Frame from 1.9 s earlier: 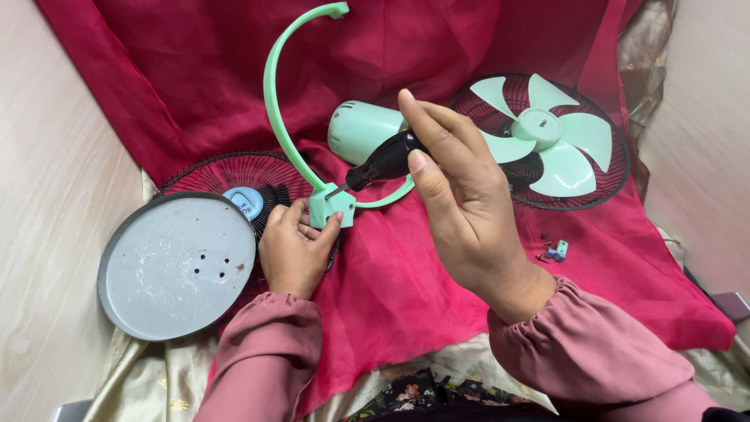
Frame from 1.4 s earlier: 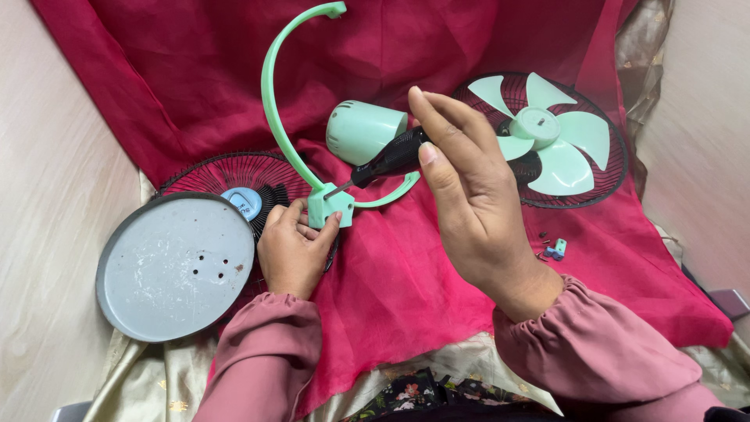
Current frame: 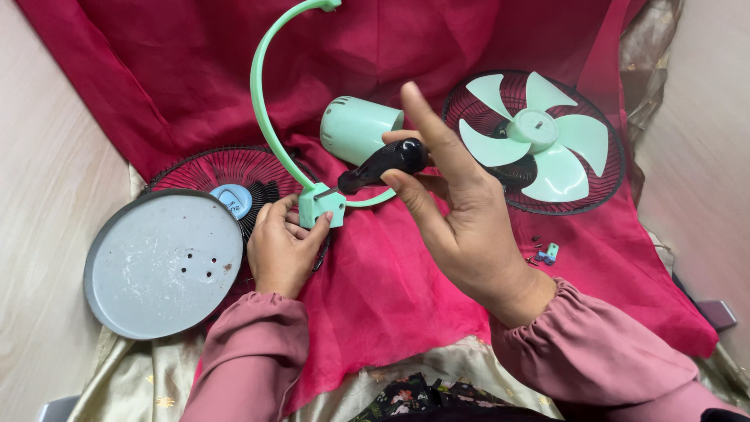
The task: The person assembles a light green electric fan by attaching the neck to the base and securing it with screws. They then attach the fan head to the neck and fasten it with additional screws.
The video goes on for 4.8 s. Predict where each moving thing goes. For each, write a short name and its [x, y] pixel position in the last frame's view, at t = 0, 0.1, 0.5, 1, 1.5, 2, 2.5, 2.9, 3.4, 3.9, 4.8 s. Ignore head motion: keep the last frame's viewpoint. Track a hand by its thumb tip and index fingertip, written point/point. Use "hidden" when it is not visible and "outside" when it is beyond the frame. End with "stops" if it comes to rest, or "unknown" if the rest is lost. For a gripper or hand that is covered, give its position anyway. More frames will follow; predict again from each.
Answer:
black-handled screwdriver: [368, 173] [362, 172] [358, 176] [376, 165] [359, 168] [371, 167] [375, 168] [380, 164] [378, 163] [376, 162] [381, 169]
left hand: [329, 217]/[299, 201] [329, 215]/[297, 198] [333, 213]/[301, 202] [341, 217]/[307, 206] [342, 219]/[312, 211] [342, 218]/[312, 210] [340, 219]/[311, 210] stops
right hand: [389, 174]/[411, 83] [378, 187]/[382, 108] [356, 197]/[348, 130] [395, 169]/[407, 102] [361, 170]/[366, 104] [385, 186]/[390, 112] [402, 178]/[395, 116] [400, 163]/[404, 104] [400, 176]/[405, 107] [409, 174]/[405, 109] [400, 167]/[404, 109]

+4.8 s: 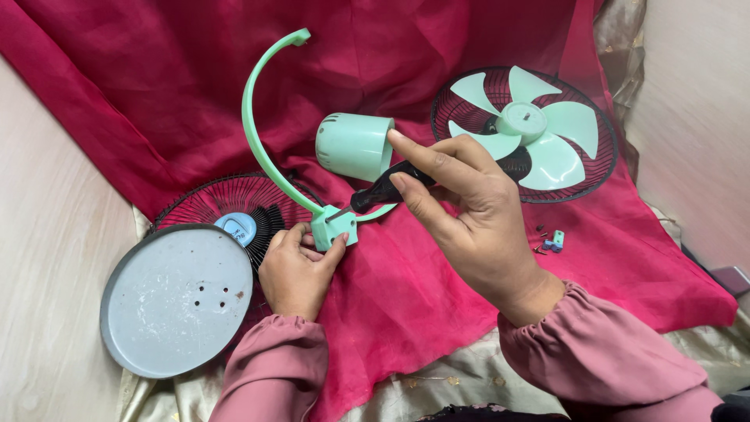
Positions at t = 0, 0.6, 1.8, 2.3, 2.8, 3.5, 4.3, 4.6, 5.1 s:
right hand: [398, 187]/[395, 130] [398, 192]/[398, 138] [405, 204]/[397, 146] [412, 199]/[402, 142] [420, 194]/[413, 142] [421, 202]/[413, 147] [401, 203]/[395, 141] [393, 204]/[390, 150] [388, 205]/[379, 150]

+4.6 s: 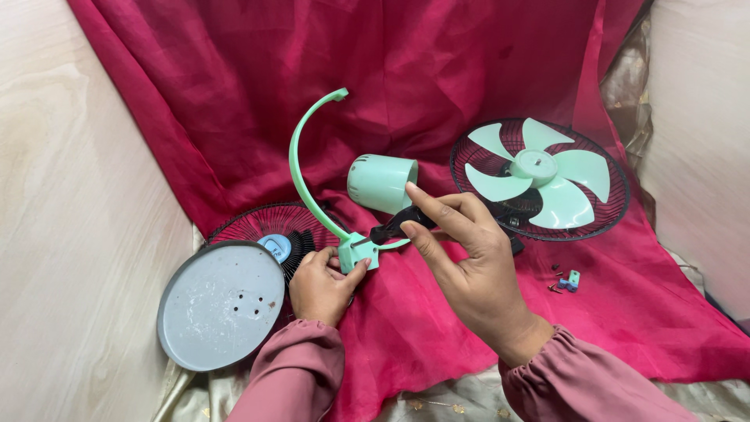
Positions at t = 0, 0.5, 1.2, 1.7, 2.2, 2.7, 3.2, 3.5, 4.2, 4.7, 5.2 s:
right hand: [409, 232]/[408, 185] [404, 233]/[398, 185] [407, 230]/[402, 186] [420, 225]/[420, 175] [428, 222]/[422, 176] [409, 227]/[405, 184] [417, 225]/[414, 174] [407, 235]/[406, 187] [400, 239]/[397, 195] [392, 244]/[398, 189] [402, 240]/[413, 185]

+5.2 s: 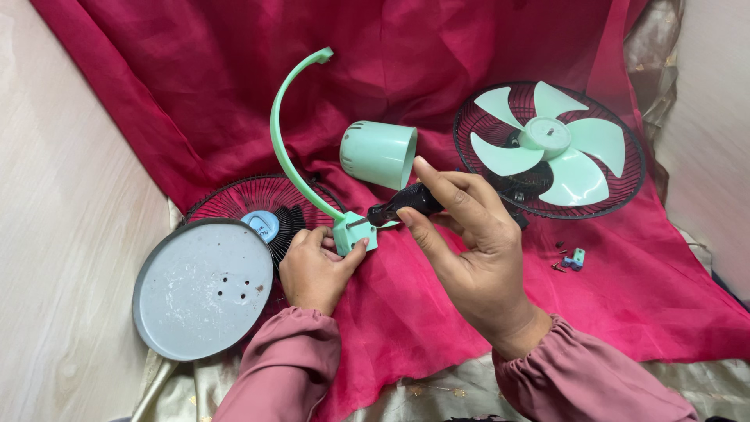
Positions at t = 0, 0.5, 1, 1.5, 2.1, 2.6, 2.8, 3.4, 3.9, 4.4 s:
black-handled screwdriver: [395, 207] [391, 203] [399, 197] [397, 202] [397, 203] [509, 188] [501, 236] [461, 268] [445, 270] [450, 273]
light green U-shaped fan neck bracket: [354, 230] [354, 230] [352, 231] [352, 230] [354, 231] [360, 202] [374, 173] [415, 168] [400, 176] [397, 194]
left hand: [365, 243]/[337, 242] [366, 244]/[335, 243] [365, 244]/[335, 243] [364, 244]/[334, 242] [366, 247]/[335, 244] [375, 211]/[337, 202] [391, 185]/[354, 167] [414, 211]/[401, 176] [410, 223]/[384, 197] [361, 189]/[386, 191]
right hand: [404, 219]/[417, 158] [398, 215]/[403, 156] [424, 197]/[430, 135] [410, 212]/[419, 140] [401, 208]/[409, 163] [556, 163]/[587, 141] [521, 160]/[520, 156] [449, 168]/[444, 169] [443, 172]/[436, 173] [437, 185]/[430, 181]

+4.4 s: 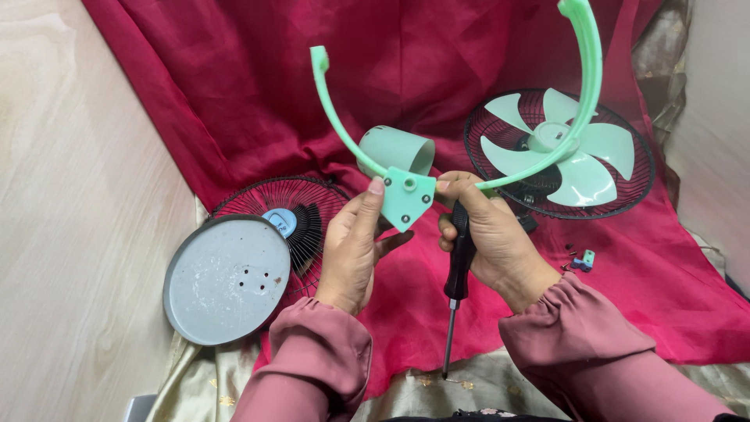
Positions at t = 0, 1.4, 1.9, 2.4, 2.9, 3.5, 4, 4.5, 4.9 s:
black-handled screwdriver: [459, 270] [447, 281] [440, 283] [432, 292] [439, 296] [439, 274] [431, 262] [415, 265] [415, 265]
light green U-shaped fan neck bracket: [408, 192] [408, 201] [401, 202] [397, 218] [398, 237] [391, 246] [392, 246] [397, 246] [406, 237]
left hand: [373, 187]/[397, 190] [428, 231]/[417, 194] [420, 234]/[412, 203] [414, 251]/[414, 222] [402, 241]/[368, 228] [396, 248]/[366, 216] [394, 243]/[370, 224] [405, 244]/[377, 221] [323, 249]/[290, 216]
right hand: [447, 183]/[440, 180] [431, 206]/[429, 199] [430, 212]/[426, 205] [431, 235]/[422, 221] [429, 234]/[424, 227] [445, 216]/[446, 218] [444, 202]/[435, 208] [424, 221]/[413, 229] [437, 205]/[430, 219]

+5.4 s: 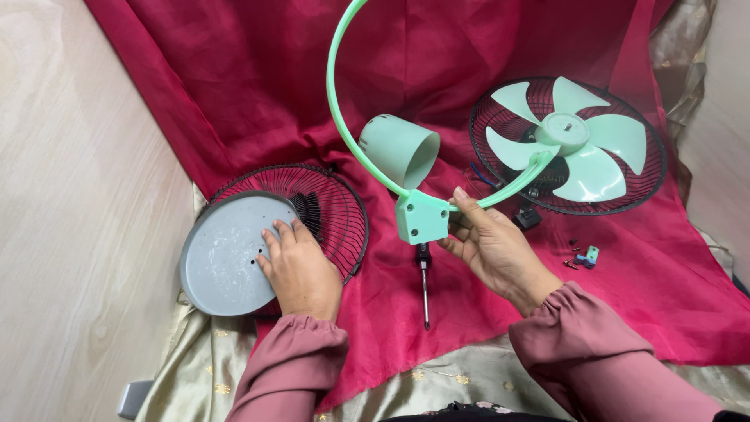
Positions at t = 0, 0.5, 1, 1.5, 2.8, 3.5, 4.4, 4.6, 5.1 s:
light green U-shaped fan neck bracket: [423, 213] [437, 186] [418, 176] [413, 182] [419, 186] [420, 189] [395, 202] [399, 203] [417, 180]
round metal fan base: [243, 253] [303, 153] [388, 203] [390, 208] [414, 229] [409, 230] [406, 241] [406, 242] [393, 220]
left hand: [314, 256]/[291, 220] [324, 186]/[313, 173] [342, 194]/[340, 185] [347, 194]/[352, 187] [355, 168]/[369, 178] [407, 190]/[333, 161] [399, 211]/[391, 180] [406, 214]/[397, 183] [360, 157]/[351, 134]
right hand: [463, 191]/[446, 205] [486, 172]/[459, 179] [469, 180]/[469, 187] [457, 195]/[454, 192] [462, 198]/[445, 186] [460, 213]/[447, 194] [519, 184]/[569, 196] [445, 204]/[474, 155] [428, 203]/[432, 147]

